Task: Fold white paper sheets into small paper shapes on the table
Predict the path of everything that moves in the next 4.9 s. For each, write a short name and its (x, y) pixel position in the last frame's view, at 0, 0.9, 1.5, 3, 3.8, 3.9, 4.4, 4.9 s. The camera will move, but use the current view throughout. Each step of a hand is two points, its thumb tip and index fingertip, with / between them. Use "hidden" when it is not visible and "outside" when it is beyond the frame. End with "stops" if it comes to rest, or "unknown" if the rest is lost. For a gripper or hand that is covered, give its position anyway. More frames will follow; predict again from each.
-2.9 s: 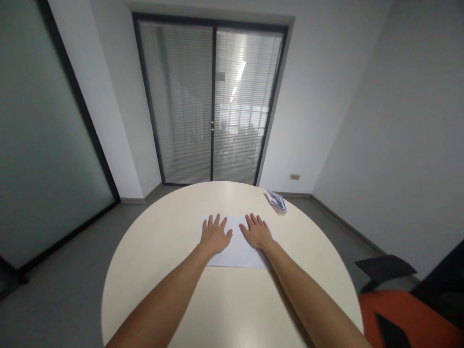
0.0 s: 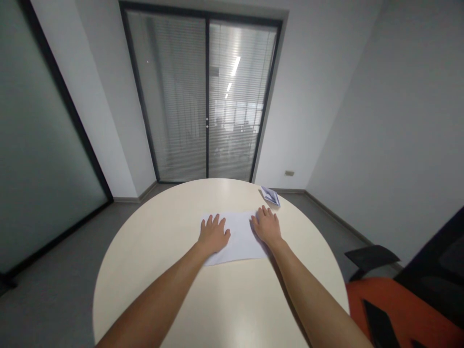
white paper sheet: (238, 237) (234, 233) (233, 236) (234, 207) (235, 235) stops
left hand: (228, 230)/(224, 220) (224, 230)/(226, 217) (221, 224)/(225, 217) (211, 212)/(218, 211) (225, 234)/(227, 218) (226, 232)/(227, 219) (226, 228)/(225, 218) (223, 224)/(221, 214)
right hand: (253, 218)/(259, 210) (238, 231)/(238, 219) (239, 230)/(235, 225) (256, 218)/(252, 215) (246, 225)/(239, 219) (238, 230)/(233, 221) (237, 240)/(234, 226) (230, 237)/(229, 222)

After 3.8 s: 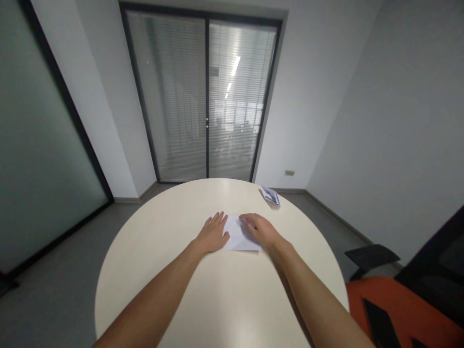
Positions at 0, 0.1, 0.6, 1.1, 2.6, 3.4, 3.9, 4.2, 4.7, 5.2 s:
white paper sheet: (235, 234) (234, 235) (232, 235) (231, 233) (231, 230) (231, 222) (231, 222) (231, 222) (232, 218) (230, 216)
left hand: (226, 232)/(227, 217) (226, 231)/(227, 218) (227, 227)/(225, 217) (223, 223)/(222, 213) (220, 223)/(219, 213) (228, 227)/(226, 217) (224, 225)/(226, 219) (218, 220)/(221, 215) (229, 232)/(228, 221) (229, 230)/(229, 225)
right hand: (246, 224)/(239, 218) (238, 229)/(233, 220) (237, 238)/(234, 225) (230, 235)/(229, 221) (242, 226)/(247, 216) (237, 230)/(238, 218) (239, 232)/(234, 223) (240, 231)/(238, 221) (236, 239)/(239, 220) (238, 238)/(237, 224)

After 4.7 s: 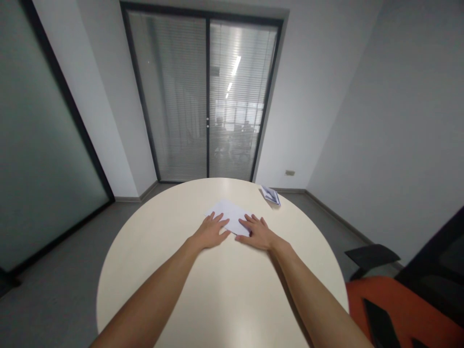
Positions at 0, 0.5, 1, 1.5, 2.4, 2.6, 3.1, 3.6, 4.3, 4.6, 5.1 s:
left hand: (229, 231)/(229, 220) (229, 229)/(229, 224) (227, 231)/(227, 224) (227, 227)/(229, 227) (227, 226)/(232, 219) (227, 226)/(233, 224) (229, 228)/(234, 226) (230, 228)/(235, 227) (234, 237)/(237, 232) (234, 236)/(238, 231) (236, 243)/(242, 235)
right hand: (236, 238)/(240, 220) (238, 237)/(238, 224) (243, 237)/(242, 239) (244, 225)/(245, 231) (247, 221)/(243, 218) (246, 220)/(243, 215) (245, 222)/(241, 220) (240, 228)/(234, 226) (248, 224)/(245, 220) stops

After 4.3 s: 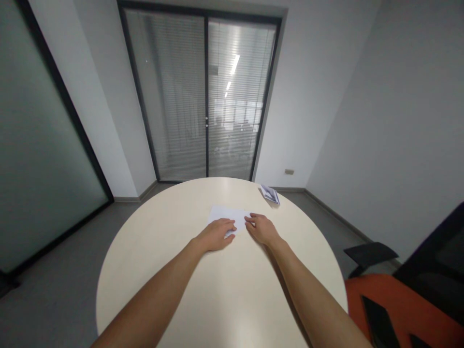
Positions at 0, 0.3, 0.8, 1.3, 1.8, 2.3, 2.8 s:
left hand: (234, 236)/(237, 231) (234, 235)/(238, 230) (236, 242)/(242, 234) (236, 241)/(241, 230) (233, 241)/(239, 232) (232, 225)/(231, 221) (227, 225)/(228, 212)
right hand: (247, 223)/(245, 219) (249, 221)/(246, 221) (248, 223)/(246, 220) (241, 230)/(239, 221) (246, 224)/(243, 220) (244, 227)/(239, 225) (244, 228)/(239, 227)

